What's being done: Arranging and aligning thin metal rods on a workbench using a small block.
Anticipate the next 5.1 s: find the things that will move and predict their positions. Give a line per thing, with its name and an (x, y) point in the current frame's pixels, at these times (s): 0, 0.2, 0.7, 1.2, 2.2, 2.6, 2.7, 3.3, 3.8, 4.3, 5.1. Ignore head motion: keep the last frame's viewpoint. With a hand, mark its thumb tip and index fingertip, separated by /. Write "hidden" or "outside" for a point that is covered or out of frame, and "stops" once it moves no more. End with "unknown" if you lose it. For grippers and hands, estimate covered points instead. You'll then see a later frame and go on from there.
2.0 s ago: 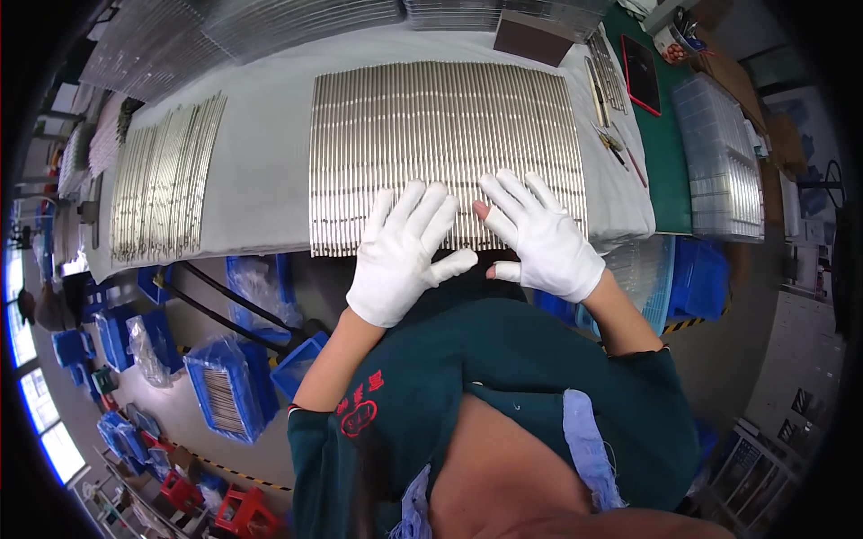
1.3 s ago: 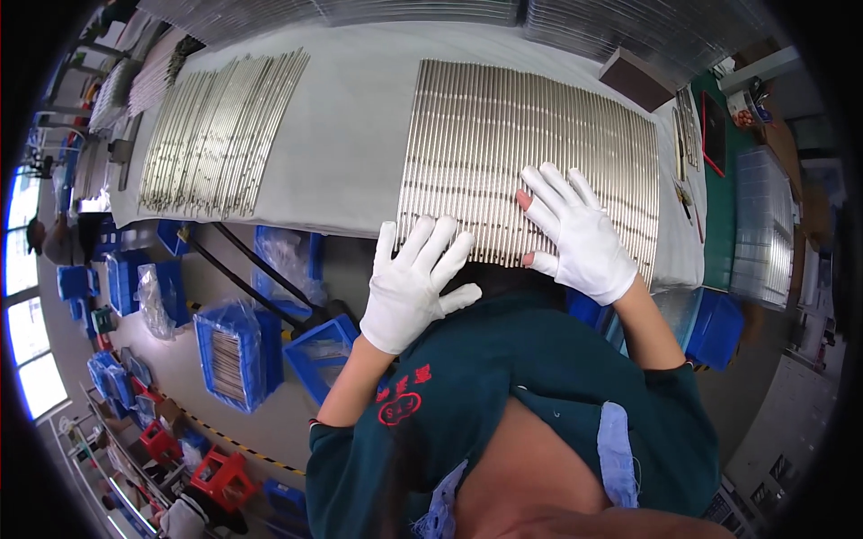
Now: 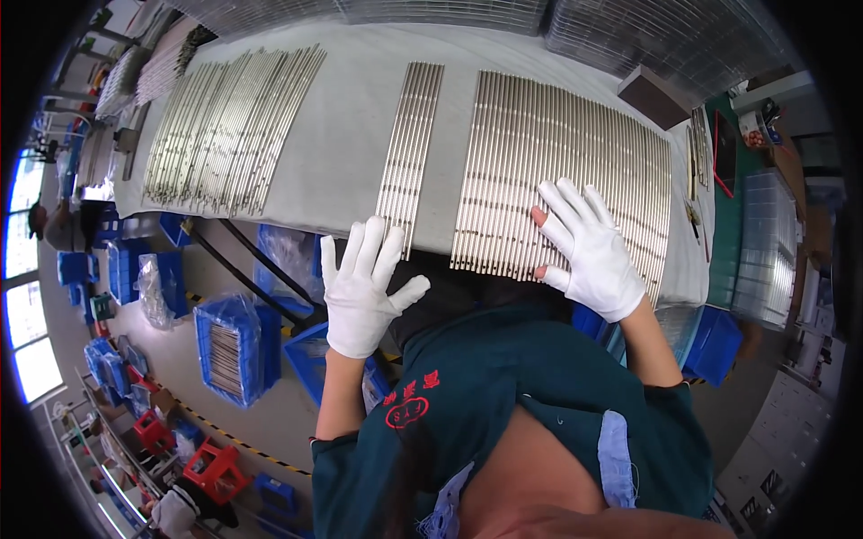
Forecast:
small bunch of metal rods: (409, 155) (412, 155) (430, 157) (414, 155) (394, 152) stops
small bunch of metal rods: hidden hidden hidden hidden hidden (464, 160) (454, 160) (472, 166) (429, 157) stops
left hand: (420, 283)/(398, 227) (429, 287)/(405, 227) (452, 302)/(441, 245) (437, 294)/(415, 237) (466, 300)/(453, 233) (466, 302)/(464, 239) (450, 296)/(443, 233) (479, 308)/(488, 251) (488, 303)/(501, 243) (470, 297)/(483, 239) (472, 301)/(491, 242)
right hand: (538, 272)/(536, 209) (536, 271)/(536, 208) (535, 269)/(535, 207) (538, 269)/(536, 208) (548, 264)/(555, 203) unknown

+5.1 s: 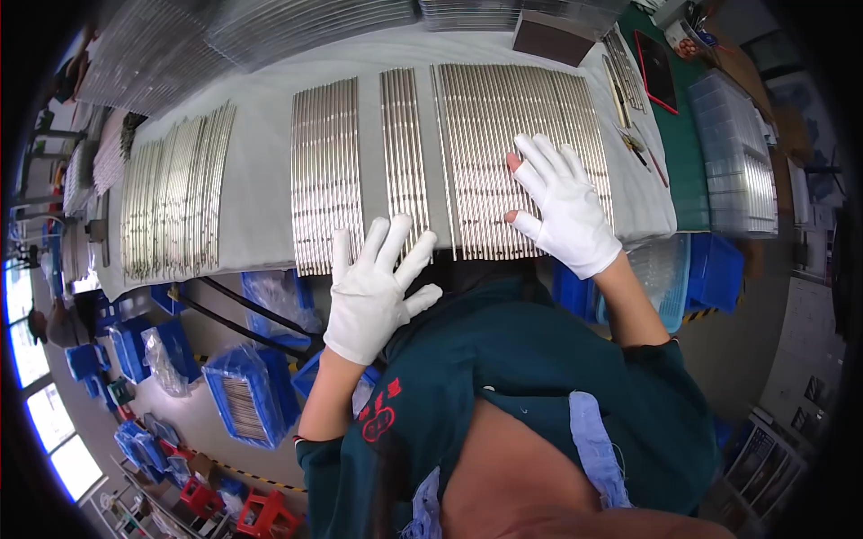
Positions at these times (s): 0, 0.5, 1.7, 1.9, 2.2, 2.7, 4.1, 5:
wide row of thin metal rods: (522, 156) (522, 156) (522, 156) (522, 156) (537, 160) (449, 164) (431, 164) (431, 163)
small bunch of metal rods: hidden hidden (432, 155) (410, 160) hidden hidden hidden hidden
left hand: (429, 294)/(426, 234) (484, 285)/(499, 222) (457, 287)/(459, 221) (496, 282)/(510, 216) (505, 280)/(528, 222) (440, 281)/(431, 218) (444, 276)/(429, 217) (441, 272)/(424, 216)
right hand: (513, 215)/(512, 154) (537, 196)/(544, 141) (537, 199)/(541, 144) (537, 196)/(543, 138) (567, 180)/(590, 120) (538, 259)/(545, 195) (533, 261)/(532, 193) (533, 273)/(543, 193)

